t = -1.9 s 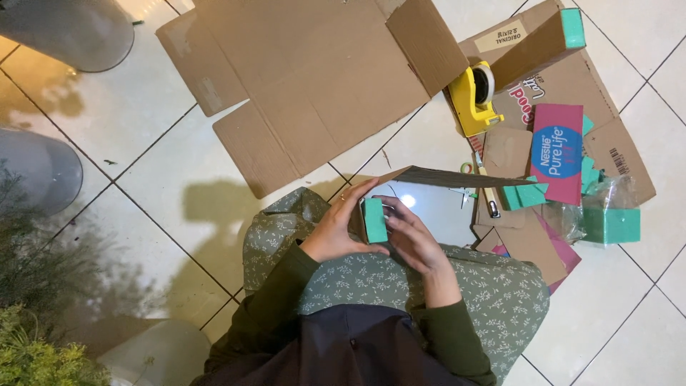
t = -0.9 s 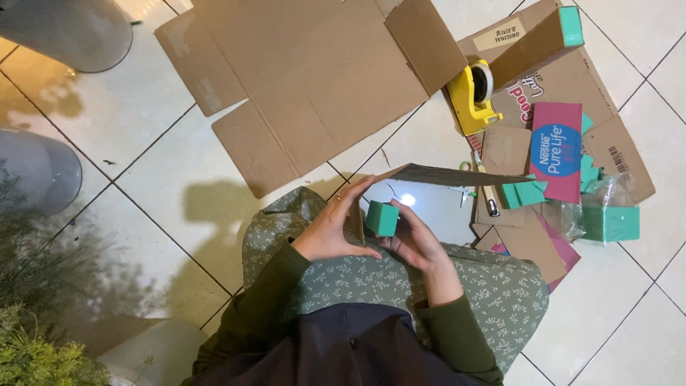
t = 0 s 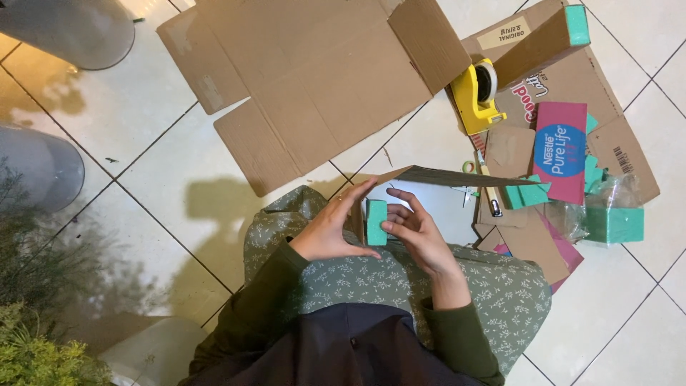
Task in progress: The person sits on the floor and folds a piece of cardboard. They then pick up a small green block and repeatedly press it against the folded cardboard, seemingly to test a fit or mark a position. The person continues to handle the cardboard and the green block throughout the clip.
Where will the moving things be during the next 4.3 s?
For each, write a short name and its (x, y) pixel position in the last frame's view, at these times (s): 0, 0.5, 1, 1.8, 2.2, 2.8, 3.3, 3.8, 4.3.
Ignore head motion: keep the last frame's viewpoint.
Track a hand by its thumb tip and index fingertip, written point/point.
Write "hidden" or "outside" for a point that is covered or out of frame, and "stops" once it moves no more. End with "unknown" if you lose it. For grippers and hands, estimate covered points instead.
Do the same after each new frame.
folded brown cardboard piece: (431, 176) (431, 177) (428, 187) (433, 177) (431, 176) (430, 178) (431, 180) (428, 191) (429, 181)
small green foam block: (376, 222) (372, 221) (369, 222) (398, 216) (381, 218) (374, 216) (373, 219) stops
left hand: (378, 262)/(374, 179) (382, 261)/(378, 180) (381, 255)/(379, 193) (380, 256)/(371, 181) (383, 261)/(376, 183) (387, 260)/(377, 180) (387, 255)/(382, 185) (384, 248)/(381, 196) (389, 257)/(377, 181)
right hand: (387, 227)/(392, 192) (382, 224)/(386, 192) (377, 227)/(390, 200) (410, 228)/(399, 210) (389, 234)/(383, 216) (372, 233)/(378, 212) (371, 235)/(379, 222) (389, 218)/(369, 212) (374, 224)/(369, 216)

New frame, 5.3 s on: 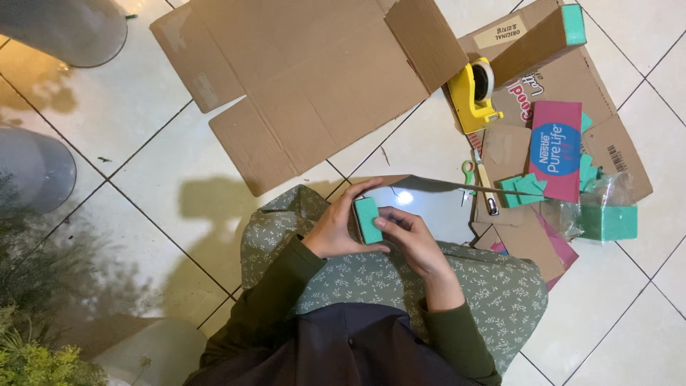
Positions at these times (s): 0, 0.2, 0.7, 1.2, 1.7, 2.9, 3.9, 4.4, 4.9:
folded brown cardboard piece: (427, 184) (426, 176) (427, 179) (427, 179) (428, 181) (422, 192) (405, 195) (399, 182) (401, 179)
small green foam block: (369, 220) (388, 216) (405, 219) (384, 222) (373, 221) (367, 221) (359, 206) (342, 181) (353, 188)
left hand: (386, 253)/(374, 182) (380, 254)/(366, 178) (380, 256)/(370, 183) (375, 263)/(371, 181) (372, 263)/(374, 184) (380, 255)/(377, 194) (378, 233)/(366, 178) (365, 215)/(359, 153) (374, 214)/(363, 159)
right hand: (375, 219)/(367, 212) (407, 210)/(382, 206) (421, 212)/(393, 209) (399, 215)/(375, 214) (380, 216)/(370, 218) (364, 219)/(365, 209) (411, 192)/(397, 186) (410, 175)/(391, 171) (408, 171)/(396, 167)

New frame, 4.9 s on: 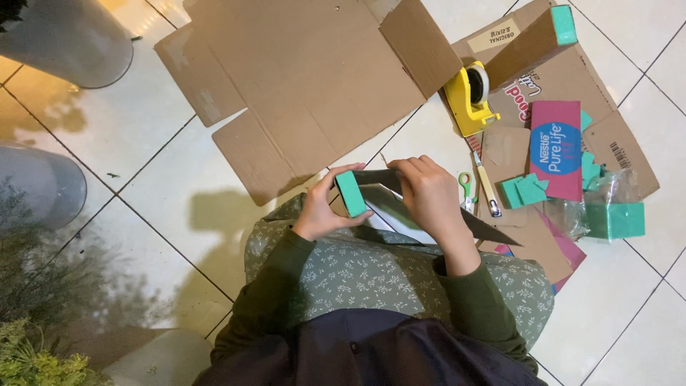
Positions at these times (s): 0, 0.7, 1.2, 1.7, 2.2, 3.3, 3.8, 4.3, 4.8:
folded brown cardboard piece: (397, 182) (426, 192) (425, 191) (425, 190) (424, 189) (428, 199) stops
small green foam block: (349, 193) (368, 203) (373, 203) (364, 203) (364, 205) (362, 211) stops
left hand: (371, 217)/(358, 165) (374, 239)/(361, 165) (370, 247)/(354, 160) (363, 242)/(352, 165) (368, 250)/(356, 165) (371, 253)/(375, 180) (372, 243)/(374, 185) (376, 243)/(373, 186) (377, 253)/(374, 178)
right hand: (403, 174)/(391, 171) (371, 221)/(386, 196) (370, 222)/(382, 200) (358, 228)/(370, 200) (374, 221)/(384, 194) (372, 225)/(381, 197) (373, 227)/(375, 211) stops

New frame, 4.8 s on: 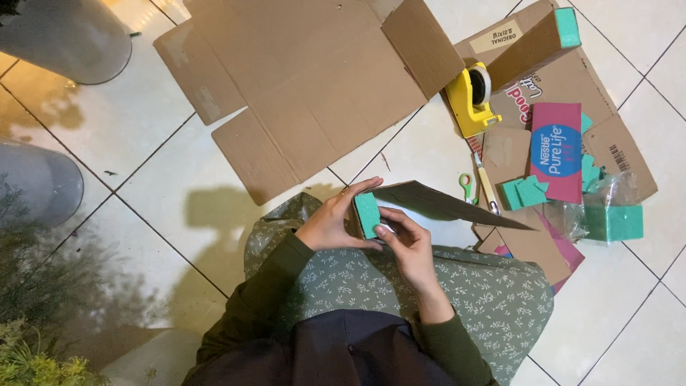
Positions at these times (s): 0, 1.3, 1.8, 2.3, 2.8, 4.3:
folded brown cardboard piece: (431, 200) (430, 208) (429, 209) (413, 209) (422, 189) (409, 218)
small green foam block: (368, 214) (364, 220) (363, 219) (360, 212) (354, 198) (374, 191)
left hand: (379, 255)/(377, 180) (383, 252)/(378, 189) (385, 247)/(378, 194) (378, 237)/(373, 185) (378, 225)/(371, 171) (376, 216)/(368, 171)
right hand: (378, 229)/(380, 212) (375, 237)/(378, 218) (374, 235)/(375, 217) (411, 216)/(410, 201) (415, 179)/(405, 175) (377, 207)/(378, 184)

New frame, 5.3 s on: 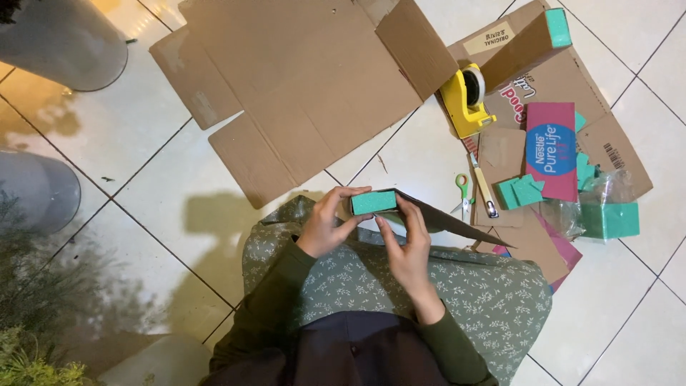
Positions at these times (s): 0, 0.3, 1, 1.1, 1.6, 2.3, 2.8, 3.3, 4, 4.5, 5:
small green foam block: (373, 202) (372, 199) (372, 201) (372, 201) (370, 205) (367, 211) (368, 208) (362, 195) (361, 184) stops
left hand: (366, 217)/(361, 194) (368, 208)/(360, 177) (373, 216)/(361, 178) (372, 216)/(362, 184) (376, 215)/(365, 196) (380, 225)/(379, 198) (381, 224)/(381, 198) (376, 206)/(373, 179) (376, 187)/(362, 169) stops
right hand: (379, 220)/(394, 198) (381, 217)/(393, 199) (381, 218)/(395, 199) (382, 219)/(394, 200) (387, 216)/(391, 206) (385, 220)/(387, 212) (389, 222)/(394, 206) (411, 197)/(390, 186) (391, 185)/(383, 176) stops

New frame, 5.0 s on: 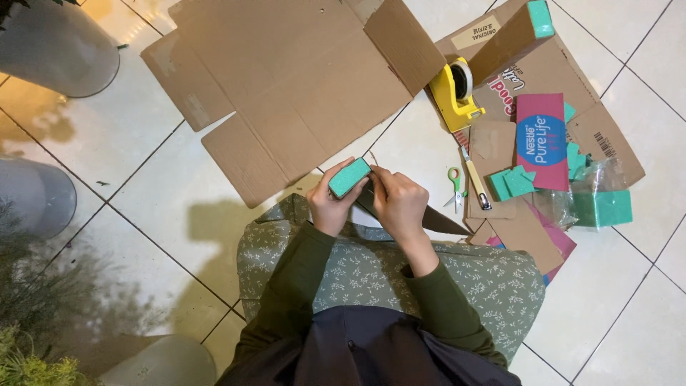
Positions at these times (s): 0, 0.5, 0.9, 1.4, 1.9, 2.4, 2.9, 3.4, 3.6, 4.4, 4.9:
folded brown cardboard piece: (405, 207) (407, 210) (402, 188) (411, 184) (402, 178) (404, 180) (406, 178) (405, 180) (404, 180) (407, 188) (406, 186)
small green foam block: (348, 177) (351, 181) (347, 185) (351, 195) (378, 196) (407, 204) (391, 192) (362, 200) (360, 201) (362, 205) (359, 208)
left hand: (365, 180)/(348, 163) (371, 184)/(354, 167) (364, 197)/(352, 169) (366, 218)/(356, 173) (349, 204)/(341, 168) (331, 199)/(330, 167) (342, 208)/(341, 174) (358, 220)/(350, 176) (358, 222)/(349, 176) (364, 221)/(356, 183) (370, 234)/(357, 180)
right hand: (375, 176)/(372, 172) (376, 181)/(374, 176) (387, 206)/(382, 201) (355, 192)/(362, 180) (388, 195)/(392, 184) (424, 208)/(421, 195) (405, 192)/(408, 185) (369, 202)/(380, 194) (365, 203)/(377, 195) (366, 210)/(376, 195) (363, 209)/(363, 199)

